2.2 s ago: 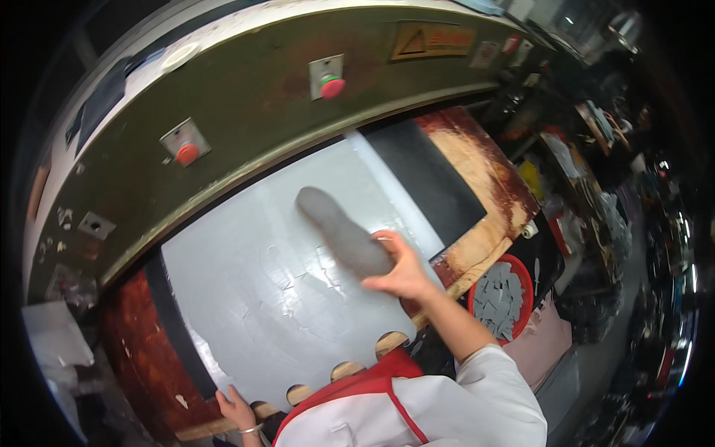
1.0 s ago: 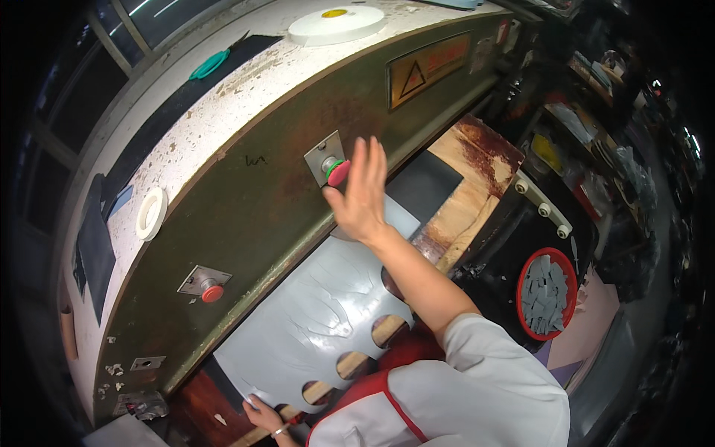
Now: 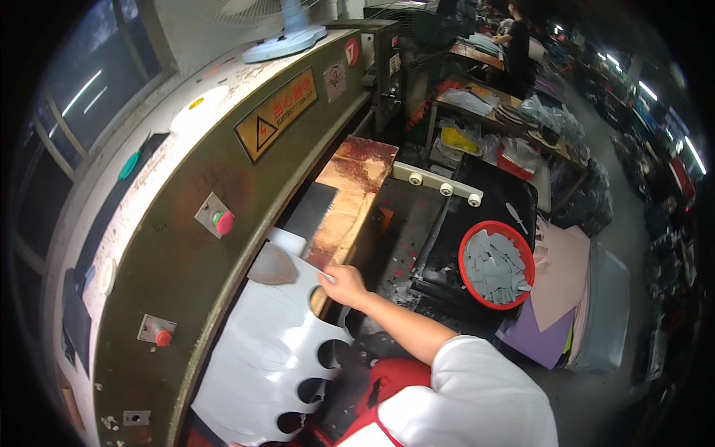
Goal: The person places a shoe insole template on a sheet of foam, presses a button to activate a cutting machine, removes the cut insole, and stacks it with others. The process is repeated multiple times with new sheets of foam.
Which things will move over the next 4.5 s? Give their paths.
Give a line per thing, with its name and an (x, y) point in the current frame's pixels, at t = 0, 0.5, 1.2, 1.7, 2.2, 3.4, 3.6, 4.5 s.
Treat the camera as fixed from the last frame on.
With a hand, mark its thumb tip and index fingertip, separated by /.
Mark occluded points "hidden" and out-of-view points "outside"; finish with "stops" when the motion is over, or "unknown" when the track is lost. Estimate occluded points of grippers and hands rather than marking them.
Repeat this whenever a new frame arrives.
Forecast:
grey foam sheet: (263, 352) (287, 374) (279, 353) (289, 372) (265, 377) (243, 351) (245, 328) (237, 329)
wooden sliding table with cutting pad: (285, 313) (298, 339) (258, 401) stops
stack of grey cut insoles: hidden hidden (337, 319) (268, 310) (339, 382) (321, 423) (314, 406) hidden
left hand: (229, 445)/(234, 445) outside (377, 343)/(358, 307) (260, 308)/(258, 304) (351, 398)/(361, 373) (320, 435)/(329, 418) (327, 431)/(316, 412) (243, 440)/(230, 422)
right hand: (318, 276)/(325, 274) (326, 318)/(313, 282) (397, 311)/(383, 277) (389, 332)/(379, 309) (358, 365)/(321, 351) (320, 410)/(291, 388) (325, 401)/(288, 382) (288, 425)/(255, 406)

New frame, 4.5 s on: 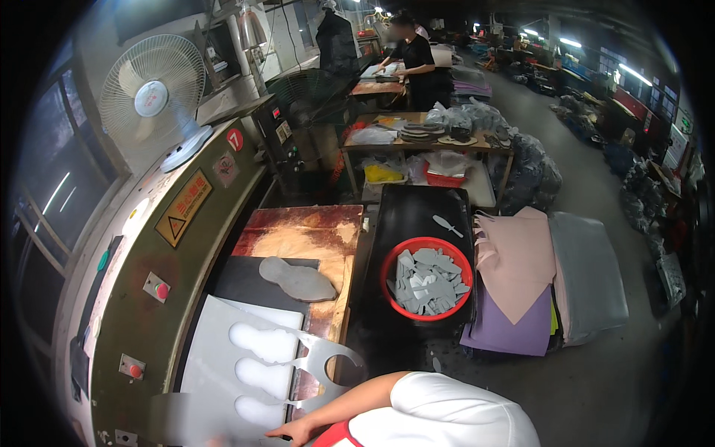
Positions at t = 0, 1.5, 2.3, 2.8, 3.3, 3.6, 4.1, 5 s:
sole-shaped metal cutting die: (297, 280) (297, 280) (297, 280) (297, 280) (279, 272) (215, 390) (202, 436) hidden
grey foam sheet: (229, 374) (223, 425) (246, 398) (246, 405) (232, 408) (221, 406) (218, 396) (210, 382)
wooden sliding table with cutting pad: (257, 335) (257, 335) (257, 335) (257, 335) (257, 335) (257, 335) (257, 335) (234, 374)
left hand: outside/(220, 436) outside outside outside outside outside outside outside
right hand: (284, 445)/(250, 431) outside (313, 329)/(304, 321) (328, 286)/(320, 254) (315, 272)/(307, 250) (266, 392)/(244, 358) outside/(212, 423) (186, 328)/(184, 302)

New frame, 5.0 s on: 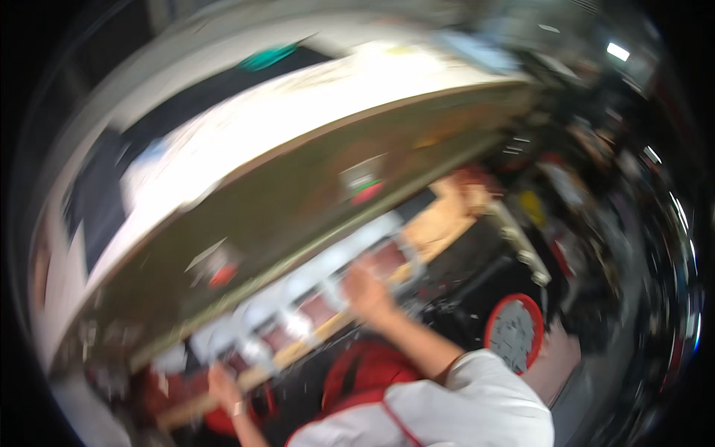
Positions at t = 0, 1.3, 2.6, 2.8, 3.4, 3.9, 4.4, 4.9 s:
sole-shaped metal cutting die: hidden (197, 288) hidden hidden (304, 398) (329, 414) (348, 385) hidden
grey foam sheet: (296, 296) (276, 275) (279, 307) (306, 337) (333, 363) (333, 373) (329, 388) (373, 404)
wooden sliding table with cutting pad: (318, 296) (275, 290) (314, 272) (326, 301) (343, 337) (334, 365) (333, 377) (381, 402)
left hand: (216, 364)/(218, 362) (236, 384)/(237, 389) (211, 374)/(207, 369) (229, 413)/(225, 407) (279, 445)/(280, 445) outside outside outside
right hand: (350, 262)/(376, 235) (230, 328)/(215, 286) (345, 280)/(412, 246) (361, 364)/(377, 341) (345, 396)/(349, 377) (351, 428)/(348, 393) (363, 398)/(368, 371) (428, 308)/(468, 275)

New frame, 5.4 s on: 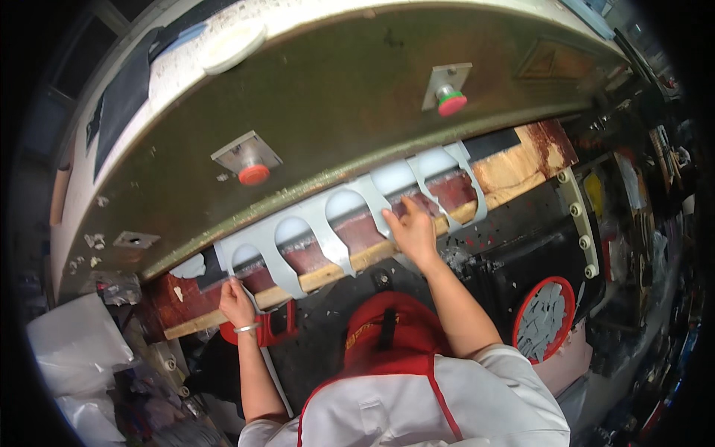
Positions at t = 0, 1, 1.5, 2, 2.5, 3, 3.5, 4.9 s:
sole-shaped metal cutting die: hidden (400, 241) (442, 216) (445, 190) (451, 201) (449, 202) (449, 201) (457, 205)
grey foam sheet: (324, 212) (361, 250) (364, 250) (362, 244) (376, 233) (370, 241) (370, 231) (355, 236)
wooden sliding table with cutting pad: (352, 229) (374, 239) (381, 218) stops
left hand: (231, 276)/(238, 285) (277, 352)/(285, 356) (284, 352)/(291, 356) (273, 306)/(262, 296) (390, 236)/(397, 210) (399, 240)/(409, 214) (398, 252)/(411, 227) (392, 260)/(398, 240)
right hand: (384, 217)/(401, 203) (407, 292)/(432, 237) (437, 250)/(471, 226) (407, 222)/(455, 192) (473, 249)/(498, 227) (425, 257)/(487, 221) (424, 271)/(477, 234) (437, 274)/(472, 234)

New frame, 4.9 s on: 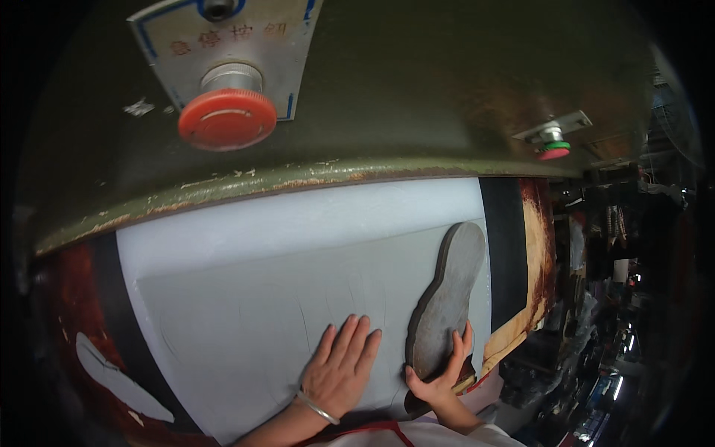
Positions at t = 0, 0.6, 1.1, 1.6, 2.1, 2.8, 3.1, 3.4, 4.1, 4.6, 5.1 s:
sole-shaped metal cutting die: (446, 302) (434, 293) (434, 285) (438, 287) (460, 307) (420, 247) (397, 232) (397, 232) (397, 232) (397, 232) (447, 342)
grey foam sheet: (313, 324) (333, 322) (351, 328) (362, 316) (365, 333) (323, 315) (320, 331) (313, 352) (324, 364) (318, 365) (383, 443)
wooden sliding table with cutting pad: (318, 296) (318, 296) (318, 296) (318, 296) (318, 296) (326, 267) (325, 269) (314, 269) (337, 226) (326, 233) (330, 307)
left hand: (363, 359)/(373, 337) (349, 341)/(362, 313) (372, 310)/(392, 280) (368, 306)/(391, 276) (362, 316)/(377, 281) (214, 412)/(196, 401) (209, 407)/(192, 396) (208, 411)/(192, 401) (188, 388)/(183, 377) (231, 435)/(220, 424) (384, 446)/(394, 444)
right hand: (408, 368)/(457, 332) (453, 344)/(472, 313) (398, 357)/(452, 315) (398, 360)/(447, 318) (443, 358)/(480, 318) (409, 350)/(484, 322) (495, 357)/(553, 330) (556, 392)/(599, 365) (438, 333)/(433, 329) (431, 397)/(476, 378) (464, 431)/(485, 394)

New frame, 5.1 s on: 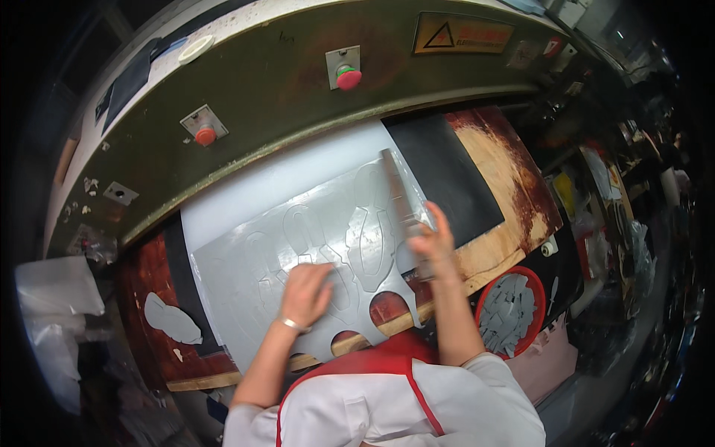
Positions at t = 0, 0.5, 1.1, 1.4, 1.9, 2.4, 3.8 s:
sole-shaped metal cutting die: (404, 212) (487, 225) (492, 233) stops
grey foam sheet: (307, 257) (307, 257) (322, 289) (315, 287) (307, 303) (317, 292) (281, 314)
stack of grey cut insoles: (370, 246) (387, 247) (316, 285) (344, 310) (197, 144) (290, 320) (182, 296)
left hand: (322, 287)/(323, 266) (390, 295)/(396, 260) (353, 330)/(350, 281) (344, 333)/(359, 301) (154, 111)/(170, 95) (297, 354)/(317, 334) (187, 313)/(186, 297)
right hand: (408, 245)/(423, 204) (475, 257)/(498, 234) (375, 298)/(376, 324) (383, 288)/(382, 316) (355, 339)/(359, 324) (326, 344)/(319, 301) (295, 369)/(296, 365)

